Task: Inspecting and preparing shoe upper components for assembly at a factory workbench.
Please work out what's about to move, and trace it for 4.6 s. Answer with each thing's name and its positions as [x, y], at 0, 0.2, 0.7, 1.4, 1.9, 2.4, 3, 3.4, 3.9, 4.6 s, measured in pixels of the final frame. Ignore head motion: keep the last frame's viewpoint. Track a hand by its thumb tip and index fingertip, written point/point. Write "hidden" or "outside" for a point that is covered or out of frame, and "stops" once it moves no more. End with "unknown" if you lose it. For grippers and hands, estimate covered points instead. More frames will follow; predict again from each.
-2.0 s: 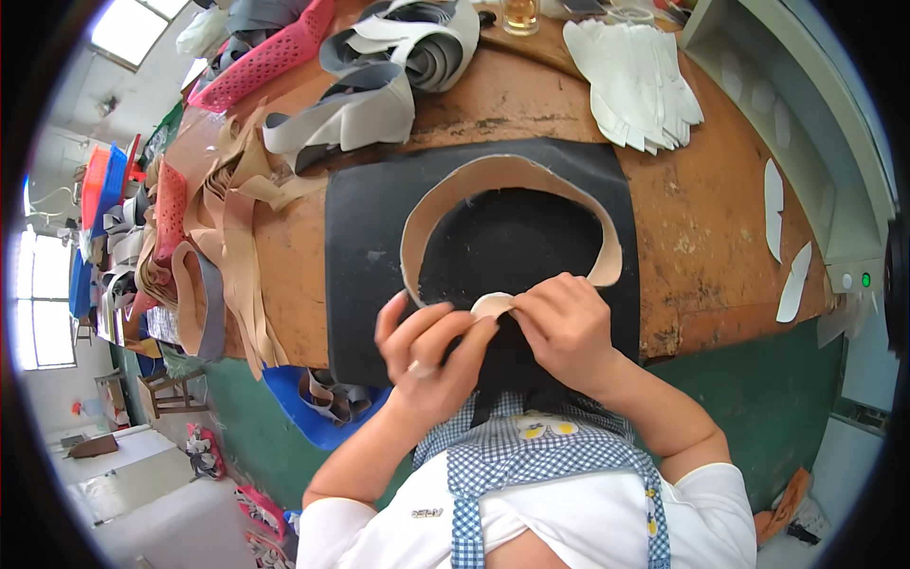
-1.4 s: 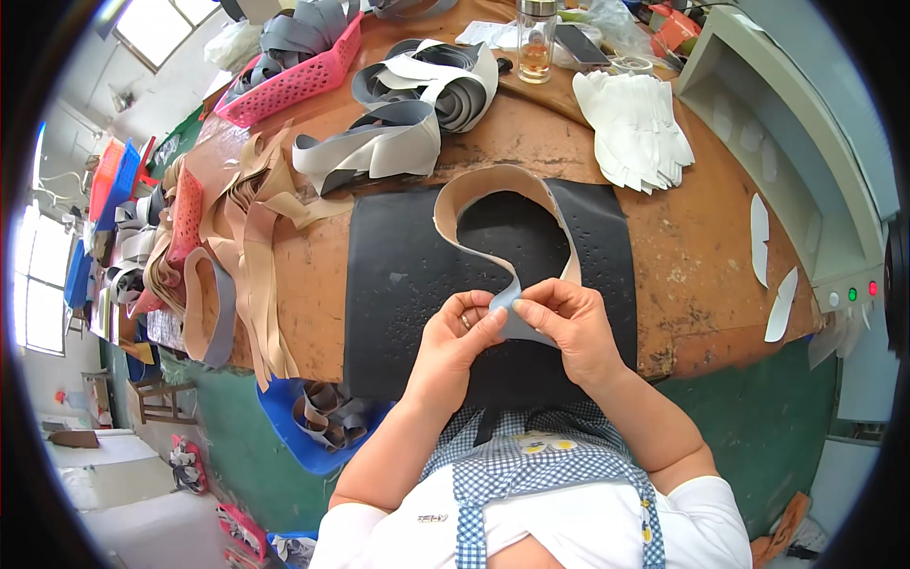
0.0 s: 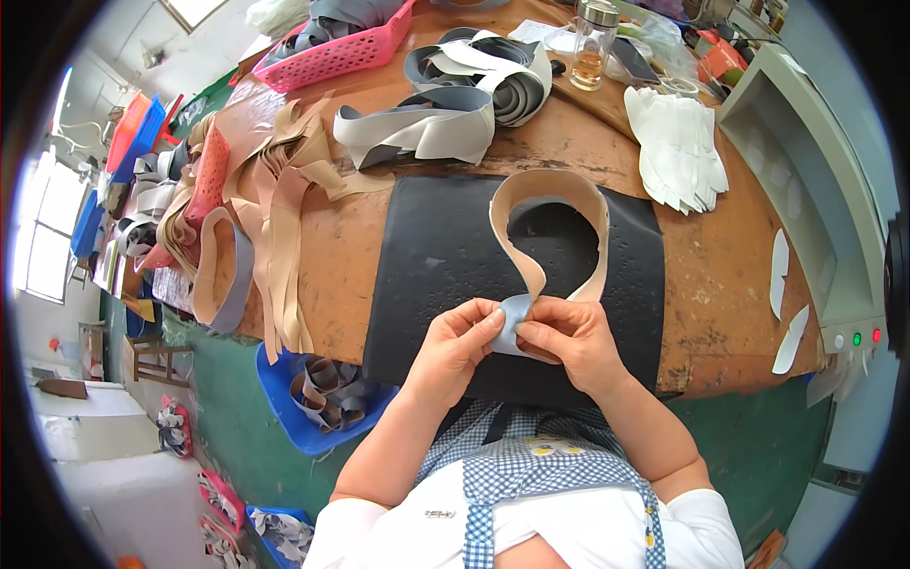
tan and gray shoe upper loop: [547, 256] [540, 259] [524, 267] [498, 274] [482, 307] [478, 330] [476, 329] [479, 327] [473, 326] [499, 284]
left hand: [497, 313]/[509, 314] [495, 312]/[509, 316] [471, 292]/[477, 284] [514, 228]/[506, 222] [478, 275]/[462, 265] [471, 279]/[469, 276] [454, 261]/[452, 259] [455, 264]/[456, 263] [440, 260]/[441, 253] [430, 342]/[430, 319]
right hand: [522, 328]/[513, 324] [527, 326]/[514, 324] [511, 350]/[526, 351] [542, 228]/[539, 225] [530, 249]/[521, 243] [518, 265]/[519, 260] [518, 271]/[519, 265] [542, 290]/[540, 284] [518, 298]/[525, 298] [593, 273]/[582, 244]

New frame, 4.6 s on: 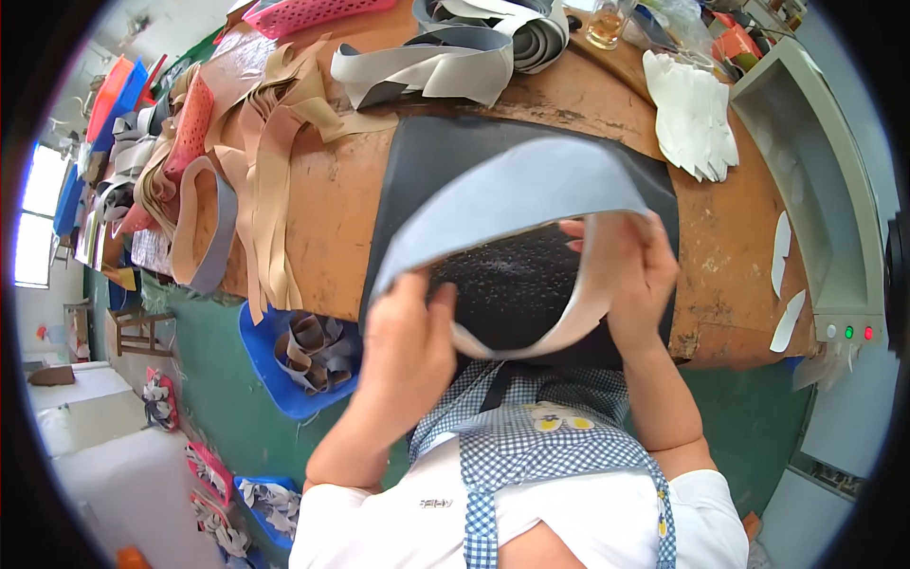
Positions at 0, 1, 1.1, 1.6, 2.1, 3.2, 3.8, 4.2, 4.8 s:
tan and gray shoe upper loop: [519, 235] [515, 236] [510, 237] [498, 243] [495, 242] [449, 278] [286, 183] [347, 154] [196, 226]
bunch of white and gray shoe upper loops: [422, 68] [422, 68] [422, 68] [422, 68] [422, 68] [422, 68] [422, 68] [422, 68] [407, 84]
left hand: [439, 298]/[439, 273] [560, 259]/[558, 243] [564, 253]/[558, 237] [573, 243]/[564, 236] [564, 246]/[552, 241] [505, 256]/[520, 222] [352, 183]/[360, 185] [375, 129]/[366, 132] [179, 240]/[183, 220]
right hand: [619, 228]/[607, 198] [598, 240]/[584, 220] [592, 244]/[585, 223] [588, 246]/[590, 216] [578, 252]/[580, 217] [571, 241]/[555, 187] [381, 307]/[346, 269] [439, 245]/[408, 236] [489, 76]/[493, 78]

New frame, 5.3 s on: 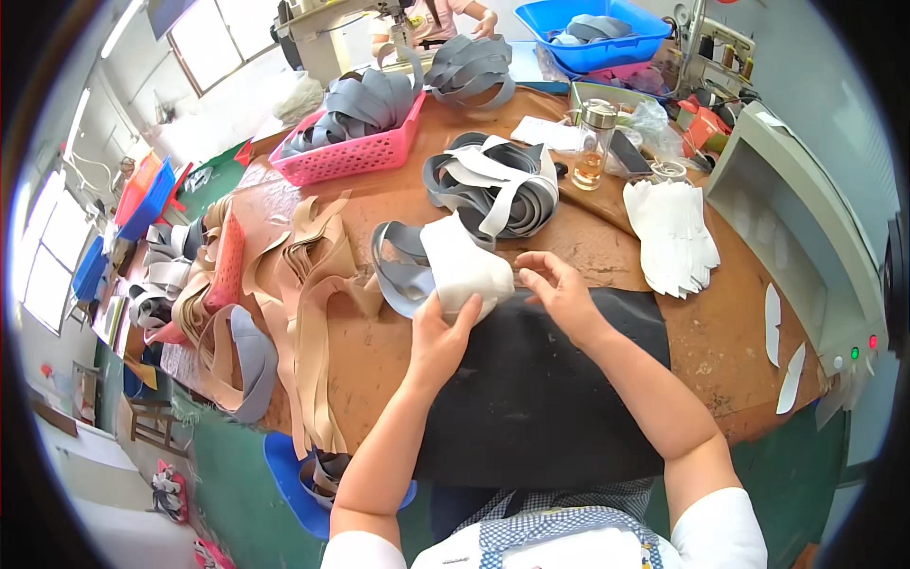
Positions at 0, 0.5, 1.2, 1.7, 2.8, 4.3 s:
bunch of white and gray shoe upper loops: [444, 266] [471, 263] [538, 283] [573, 292] [370, 308] [382, 184]
white and gray shoe upper loop: hidden hidden hidden hidden [631, 210] [597, 214]
left hand: [478, 299]/[473, 285] [385, 263]/[381, 261] [472, 243]/[482, 254] [560, 239]/[571, 250] [360, 346]/[374, 301] [377, 122]/[377, 129]
right hand: [522, 275]/[517, 262] [576, 267]/[563, 256] [612, 279]/[602, 274] [597, 322]/[621, 286] [631, 145]/[630, 165] [672, 313]/[682, 286]

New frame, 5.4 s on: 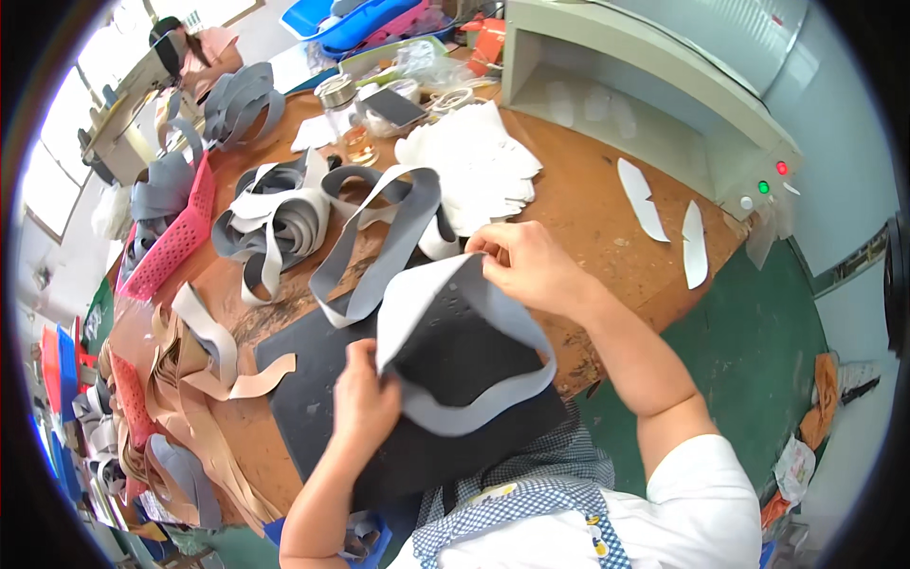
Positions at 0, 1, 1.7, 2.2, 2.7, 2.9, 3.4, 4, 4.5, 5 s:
white and gray shoe upper loop: [462, 341] [325, 386] [325, 386] [325, 386] [325, 386] [325, 386] [325, 386] [325, 386] [325, 386] [271, 337]
white heel stiffener piece: [641, 199] [618, 184] [660, 118] hidden hidden hidden hidden hidden hidden hidden
white heel stiffener piece: hidden [628, 114] [628, 114] [634, 104] [550, 240] [508, 407] [396, 462] [415, 427] [471, 376] [464, 395]
left hand: [386, 372]/[372, 348] [467, 429]/[475, 424] [467, 435]/[476, 427] [469, 441]/[479, 433] [534, 378]/[500, 321] [507, 364]/[510, 321] [459, 405]/[445, 388] [422, 427]/[416, 412] [393, 392]/[357, 378] [261, 423]/[254, 396]
right hand: [485, 261]/[475, 251] [616, 195]/[628, 180] [637, 127]/[643, 129] [650, 108]/[655, 112] [586, 199]/[575, 179] [527, 309]/[519, 294] [504, 454]/[522, 467] [482, 383]/[437, 378] [492, 358]/[474, 331] [474, 373]/[456, 343]

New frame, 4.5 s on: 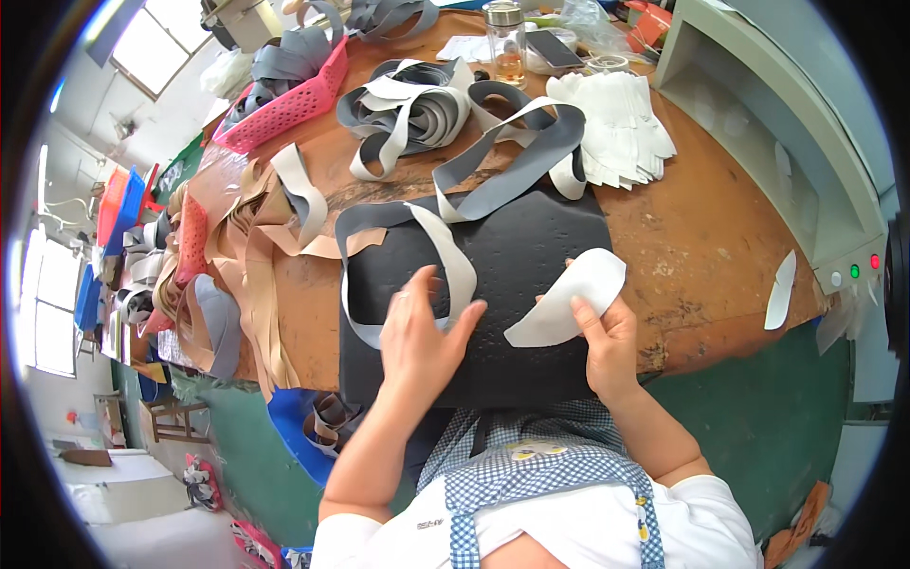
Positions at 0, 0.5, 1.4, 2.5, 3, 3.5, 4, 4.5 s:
white and gray shoe upper loop: [405, 273] [363, 209] [417, 260] [396, 276] [396, 285] [405, 280] [417, 268] [396, 269]
white heel stiffener piece: [569, 299] [552, 317] [499, 312] [437, 323] [449, 322] [469, 309] [507, 291] [473, 319]
left hand: [466, 303]/[435, 277] [319, 290]/[323, 262] [439, 323]/[434, 306] [435, 346]/[432, 342] [422, 329]/[419, 331] [385, 439]/[399, 436] [445, 318]/[439, 309] [431, 305]/[449, 292]
right hand: [577, 301]/[568, 270] [555, 310]/[548, 275] [500, 325]/[504, 281] [453, 321]/[428, 291] [461, 318]/[442, 296] [477, 302]/[458, 279] [525, 294]/[515, 257] [488, 310]/[487, 271]

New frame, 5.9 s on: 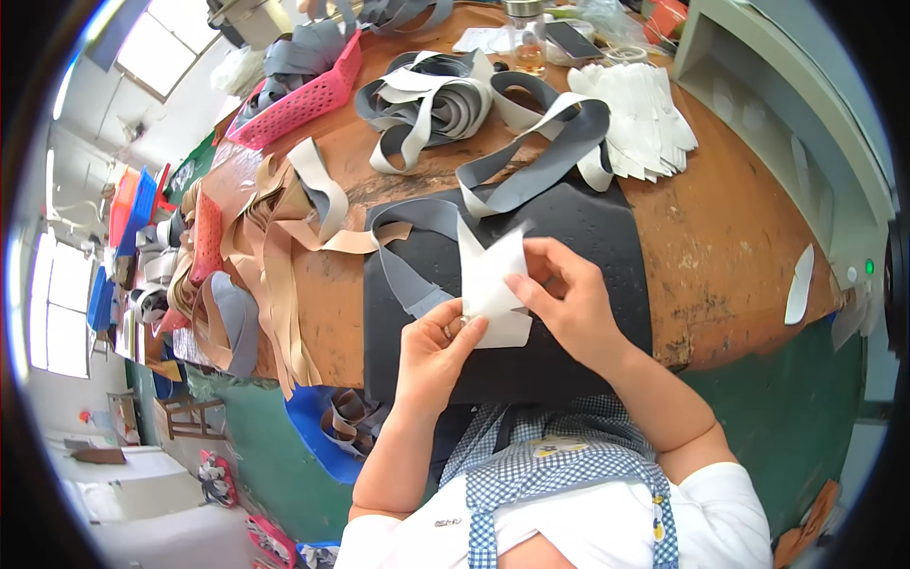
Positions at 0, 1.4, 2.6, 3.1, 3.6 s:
white heel stiffener piece: [495, 289] [476, 300] [517, 298] [510, 294] [491, 295]
left hand: [483, 316]/[483, 296] [473, 341]/[470, 310] [476, 299]/[486, 297] [473, 301]/[484, 299] [473, 324]/[469, 303]
right hand: [506, 289]/[509, 252] [476, 280]/[477, 249] [514, 300]/[519, 274] [505, 302]/[512, 275] [493, 289]/[501, 270]

